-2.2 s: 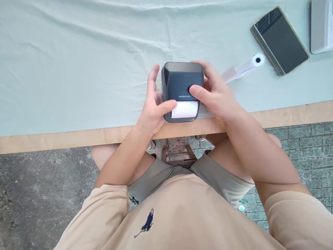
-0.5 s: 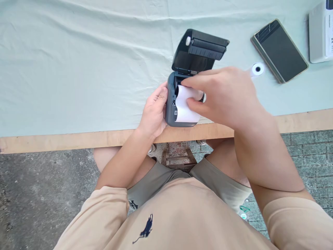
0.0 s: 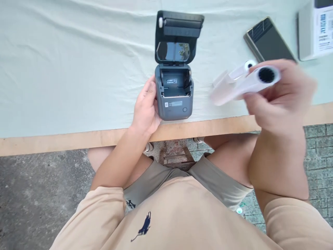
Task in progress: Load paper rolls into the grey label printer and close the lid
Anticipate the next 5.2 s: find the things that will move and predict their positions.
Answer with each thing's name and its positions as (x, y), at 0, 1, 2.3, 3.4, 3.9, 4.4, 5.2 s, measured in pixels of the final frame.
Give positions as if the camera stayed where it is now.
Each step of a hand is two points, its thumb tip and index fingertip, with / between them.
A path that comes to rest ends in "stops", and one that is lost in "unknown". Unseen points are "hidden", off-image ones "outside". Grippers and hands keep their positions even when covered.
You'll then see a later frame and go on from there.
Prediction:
thin paper roll with wide black core: (252, 81) (205, 109) stops
white paper roll with narrow core: (245, 68) (263, 93) (177, 92) (179, 108) (178, 109) (183, 88) (222, 74)
left hand: (152, 75)/(163, 75) (154, 76)/(166, 74) (177, 98)/(161, 71) (158, 77)/(172, 81) (156, 78)/(168, 81) (160, 77)/(169, 80) (148, 74)/(168, 79)
right hand: (239, 93)/(238, 77) (245, 103)/(237, 60) (184, 96)/(190, 103) (182, 94)/(178, 71) (189, 106)/(174, 78) (188, 93)/(183, 70) unknown

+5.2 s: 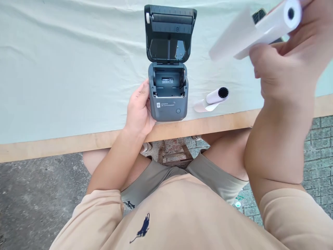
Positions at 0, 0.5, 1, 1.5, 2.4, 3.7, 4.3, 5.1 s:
thin paper roll with wide black core: (216, 96) (216, 96) (189, 111) (172, 92) (174, 89) (170, 110) (175, 92) (289, 53)
white paper roll with narrow core: (214, 71) (231, 64) stops
left hand: (139, 74)/(160, 78) (148, 74)/(162, 80) (150, 77)/(163, 81) (150, 78)/(160, 81) (173, 101)/(153, 69) (149, 77)/(152, 69) (151, 79)/(155, 70) (149, 81)/(154, 71)

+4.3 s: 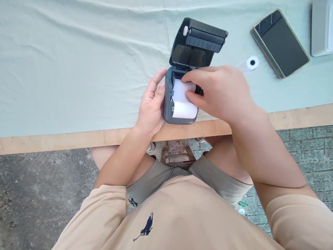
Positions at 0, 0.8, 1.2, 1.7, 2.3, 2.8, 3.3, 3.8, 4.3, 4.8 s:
thin paper roll with wide black core: (185, 94) (307, 58) (278, 81) (264, 86) (258, 92) stops
white paper roll with narrow core: (248, 65) (248, 65) (248, 65) (248, 65) (248, 65) (244, 57) (191, 89) (182, 92) (183, 93) (185, 110)
left hand: (163, 80)/(166, 72) (160, 82)/(165, 73) (162, 80)/(165, 72) (162, 78)/(166, 71) (162, 80)/(165, 72) (161, 80)/(167, 73) (163, 80)/(167, 72) (161, 82)/(167, 73) (182, 103)/(165, 73) (179, 114)/(165, 73)
right hand: (190, 93)/(186, 91) (278, 80)/(306, 65) (259, 96)/(264, 83) (249, 97)/(260, 72) (244, 79)/(244, 56) (239, 69)/(241, 47) (194, 95)/(187, 82) (185, 88)/(178, 88) (189, 96)/(191, 94) (199, 74)/(202, 58)

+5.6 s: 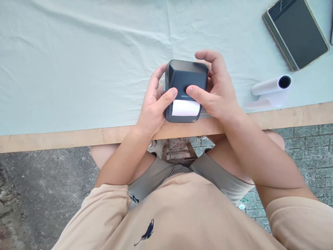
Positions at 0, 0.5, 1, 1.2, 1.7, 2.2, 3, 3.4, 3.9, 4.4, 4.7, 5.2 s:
thin paper roll with wide black core: (272, 85) (272, 85) (272, 85) (272, 85) (272, 85) (272, 85) (275, 84) (244, 92) (187, 87) (185, 89) (187, 90) (186, 108)
white paper roll with narrow core: (186, 108) (185, 111) (188, 84) (187, 85) (187, 93) (293, 33) (257, 60) stops
left hand: (174, 85)/(168, 67) (162, 74)/(166, 64) (162, 74)/(164, 63) (162, 72)/(164, 64) (162, 74)/(166, 64) (177, 87)/(168, 65) (177, 85)/(168, 63) (177, 84)/(167, 64) (176, 91)/(169, 65) (183, 104)/(167, 65) (184, 102)/(167, 64) (176, 89)/(165, 67)
right hand: (184, 91)/(192, 59) (198, 84)/(187, 59) (189, 86)/(190, 59) (187, 83)/(189, 68) (190, 91)/(193, 88) (261, 63)/(264, 39) (263, 95)/(261, 78) (220, 111)/(231, 85) (188, 85)/(183, 75) (189, 103)/(192, 101) (215, 67)/(219, 22) (185, 86)/(190, 61)

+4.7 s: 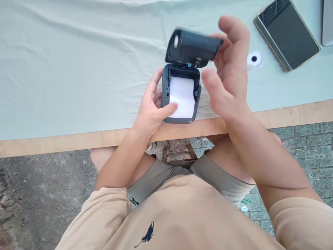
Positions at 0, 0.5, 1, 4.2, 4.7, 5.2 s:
thin paper roll with wide black core: (182, 93) (181, 111) (184, 115) (273, 56) stops
white paper roll with narrow core: (252, 60) (252, 60) (252, 60) (252, 60) (243, 64) (219, 74)
left hand: (181, 104)/(164, 68) (172, 93)/(162, 71) (162, 83)/(162, 66) (162, 74)/(167, 67) (161, 75)/(167, 68) (162, 77)/(167, 68)
right hand: (207, 71)/(209, 30) (180, 89)/(185, 65) (189, 87)/(185, 64) unknown

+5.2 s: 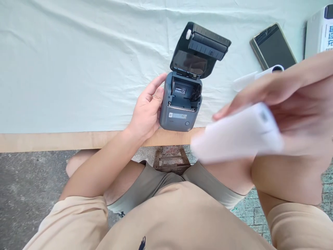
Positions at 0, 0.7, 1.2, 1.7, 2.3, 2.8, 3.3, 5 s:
white paper roll with narrow core: (218, 88) (183, 98) (176, 103) (183, 100) (182, 122) (181, 120) (181, 99) hidden
left hand: (162, 83)/(168, 75) (162, 84)/(168, 76) (173, 106)/(168, 74) (175, 117)/(166, 74) (170, 107)/(166, 77) (160, 88)/(164, 75) stops

